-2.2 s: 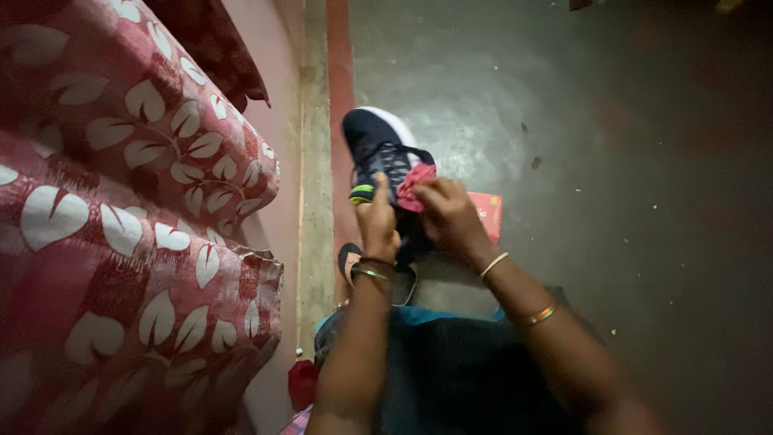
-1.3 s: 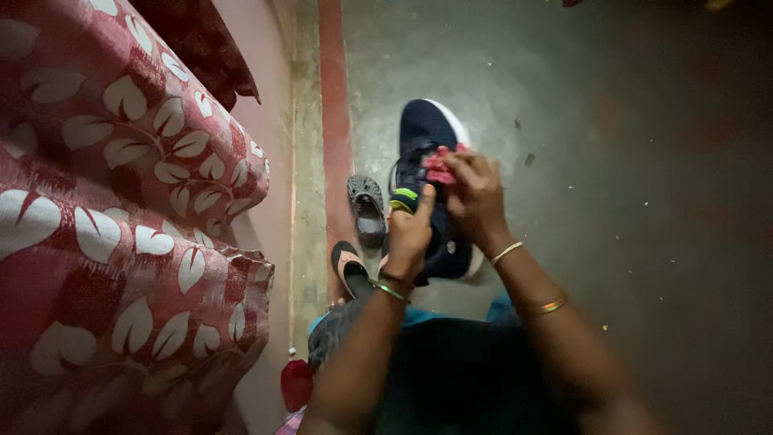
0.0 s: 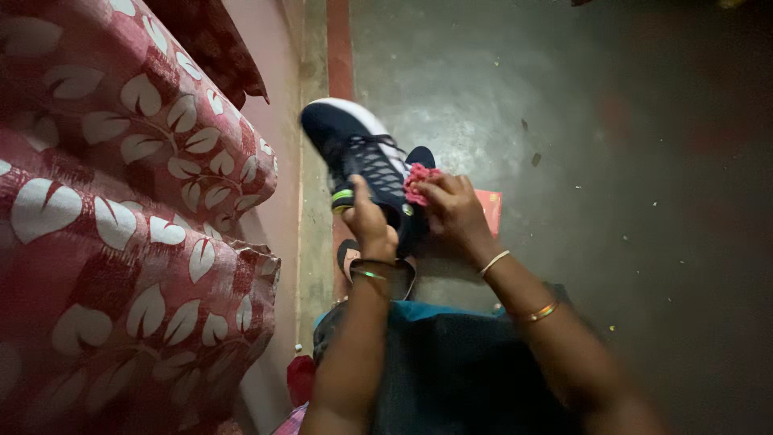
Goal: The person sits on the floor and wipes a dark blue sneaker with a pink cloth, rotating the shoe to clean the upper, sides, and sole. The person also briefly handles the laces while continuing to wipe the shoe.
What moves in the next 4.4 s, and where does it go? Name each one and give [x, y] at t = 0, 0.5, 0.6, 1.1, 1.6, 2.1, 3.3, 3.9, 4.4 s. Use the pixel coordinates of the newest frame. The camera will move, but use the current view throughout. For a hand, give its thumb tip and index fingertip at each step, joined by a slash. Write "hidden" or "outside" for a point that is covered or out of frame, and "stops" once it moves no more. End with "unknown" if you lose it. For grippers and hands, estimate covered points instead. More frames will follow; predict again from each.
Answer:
dark blue sneaker with white sole: [372, 167] [360, 181] [362, 181] [405, 192] [413, 204] [414, 209] [383, 188] [429, 206] [399, 208]
pink cloth: [419, 184] [427, 181] [442, 178] [472, 176] [443, 166] [425, 173] [422, 189] [469, 166] [426, 180]
left hand: [352, 176]/[362, 175] [329, 187]/[347, 168] [332, 185]/[347, 166] [386, 170]/[408, 166] [379, 169]/[421, 166] [381, 176]/[421, 164] [324, 191]/[356, 175] [396, 174]/[422, 165] [370, 174]/[414, 170]
right hand: [426, 205]/[416, 185] [437, 205]/[427, 188] [450, 190]/[444, 174] [449, 177]/[451, 172] [432, 188]/[442, 162] [434, 177]/[438, 156] [418, 222]/[409, 206] [458, 162]/[473, 147] [414, 201]/[411, 182]

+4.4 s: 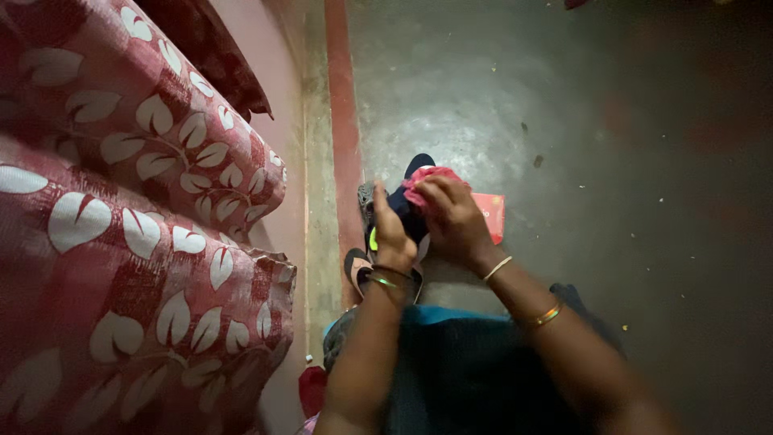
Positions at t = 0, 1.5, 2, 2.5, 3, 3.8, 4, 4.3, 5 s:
dark blue sneaker with white sole: [405, 213] [398, 135] [456, 131] [468, 143] [445, 185] [448, 218] [442, 220] [458, 230] [446, 223]
pink cloth: [430, 184] [489, 177] [485, 180] [495, 215] [491, 196] [485, 166] [451, 174] [496, 144] [475, 154]
left hand: [375, 181]/[418, 175] [439, 215]/[430, 195] [457, 219]/[458, 218] [398, 170]/[397, 163] [409, 188]/[421, 178] [440, 201]/[421, 189] [438, 205]/[441, 188] [459, 226]/[448, 193] [454, 226]/[428, 187]
right hand: [419, 205]/[416, 186] [506, 149]/[502, 143] [466, 186]/[489, 149] [509, 155]/[491, 148] [495, 189]/[480, 185] [493, 177]/[503, 137] [445, 210]/[448, 179] [493, 161]/[501, 137] [472, 176]/[475, 160]

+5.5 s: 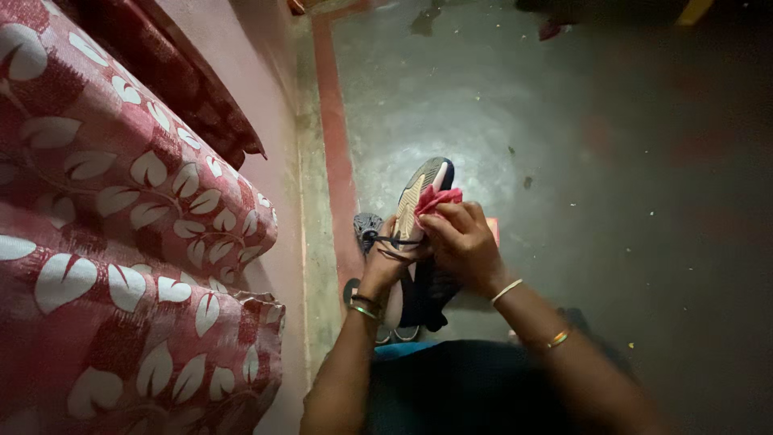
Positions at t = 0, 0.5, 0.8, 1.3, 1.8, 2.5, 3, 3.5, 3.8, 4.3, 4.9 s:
dark blue sneaker with white sole: [423, 248] [436, 260] [418, 243] [397, 232] [449, 252] [396, 234] [424, 235] [410, 223] [408, 218] [367, 215] [351, 216]
pink cloth: [437, 201] [489, 181] [457, 204] [453, 224] [482, 181] [418, 215] [437, 193] [442, 219] [446, 210] [499, 236] [504, 207]
left hand: [435, 249]/[406, 211] [425, 262]/[434, 233] [402, 246]/[432, 232] [376, 226]/[400, 213] [437, 239]/[439, 225] [375, 209]/[392, 207] [408, 215]/[402, 212] [421, 225]/[385, 201] [419, 226]/[383, 200] [341, 213]/[349, 196] [312, 221]/[338, 197]
right hand: [434, 231]/[431, 216] [488, 179]/[488, 168] [459, 203]/[452, 188] [449, 216]/[440, 208] [477, 178]/[477, 167] [423, 236]/[416, 225] [440, 197]/[439, 189] [434, 229]/[432, 193] [434, 234]/[429, 214] [479, 219]/[479, 221] [493, 189]/[493, 186]

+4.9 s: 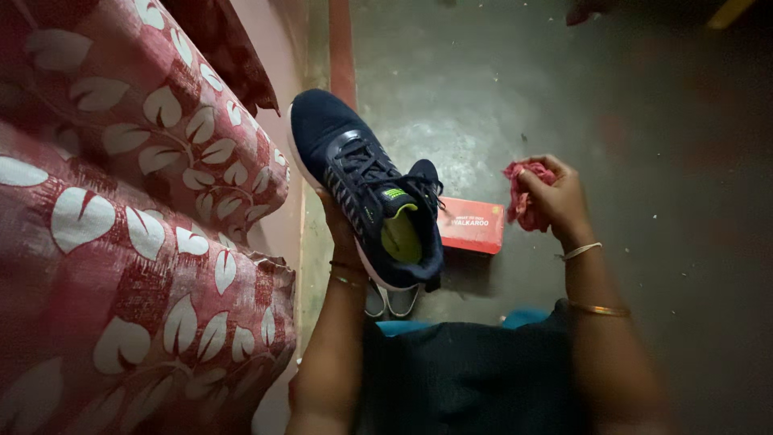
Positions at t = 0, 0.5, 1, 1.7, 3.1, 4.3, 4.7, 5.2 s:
dark blue sneaker with white sole: [368, 187] [408, 194] [416, 190] [427, 187] [456, 221] [431, 217] [408, 220] [406, 220]
pink cloth: [527, 193] [494, 228] [499, 208] [505, 210] [487, 217] [502, 186] hidden hidden
left hand: [328, 188]/[356, 166] [390, 185]/[422, 180] [397, 179]/[430, 179] [398, 172]/[432, 175] [462, 224]/[463, 232] [438, 212]/[441, 189] [440, 212]/[439, 175] [422, 199]/[425, 190]
right hand: [519, 173]/[517, 170] [483, 215]/[470, 196] [490, 192]/[478, 185] [494, 190]/[488, 189] [474, 201]/[467, 199] [490, 185]/[486, 169] [466, 218]/[441, 192] [454, 212]/[463, 210]

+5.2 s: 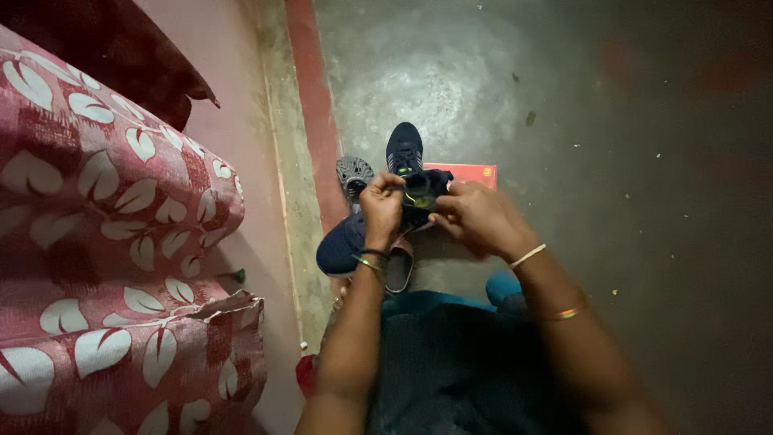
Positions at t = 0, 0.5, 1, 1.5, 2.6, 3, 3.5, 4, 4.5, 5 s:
dark blue sneaker with white sole: [384, 224] [394, 230] [432, 226] [475, 198] [468, 212] [448, 221] [422, 234] [427, 210] [437, 207] [446, 231]
pink cloth: hidden hidden [490, 204] [503, 196] [499, 191] [501, 202] [476, 213] [476, 171] [504, 147] [488, 216]
left hand: [401, 190]/[404, 180] [409, 179]/[405, 177] [392, 182]/[384, 184] [342, 170]/[332, 172] [407, 188]/[395, 196] [413, 191]/[419, 193] [452, 224]/[456, 203] [446, 203]/[448, 194] [432, 209]/[438, 195] [444, 225]/[450, 211]
right hand: [436, 218]/[446, 213] [432, 207]/[449, 207] [473, 183]/[483, 189] [494, 163]/[502, 172] [496, 155]/[507, 166] [485, 171]/[491, 176] [453, 192]/[464, 190] [451, 194]/[476, 187] [485, 161]/[514, 167] [474, 186]/[483, 195]

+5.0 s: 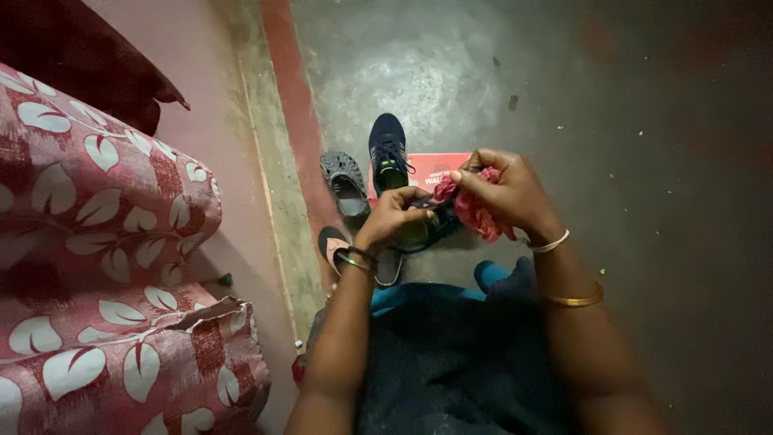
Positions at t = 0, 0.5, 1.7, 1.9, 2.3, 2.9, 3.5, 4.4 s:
dark blue sneaker with white sole: [432, 220] [444, 216] [444, 227] [448, 236] [401, 222] [395, 207] [402, 173] [372, 204]
pink cloth: [473, 203] [492, 195] [464, 218] [462, 213] [496, 160] [462, 229] [496, 207] [422, 234]
left hand: [431, 214]/[436, 199] [412, 196]/[418, 178] [433, 217]/[441, 203] [437, 220]/[443, 209] [401, 183]/[396, 181] [378, 169]/[379, 169] [386, 175]/[384, 172] [384, 178]/[389, 187]
right hand: [457, 172]/[467, 182] [475, 169]/[488, 173] [452, 189]/[459, 195] [454, 184]/[468, 190] [502, 123]/[512, 112] [425, 252]/[384, 229] [443, 206]/[423, 198] [405, 203]/[390, 187]

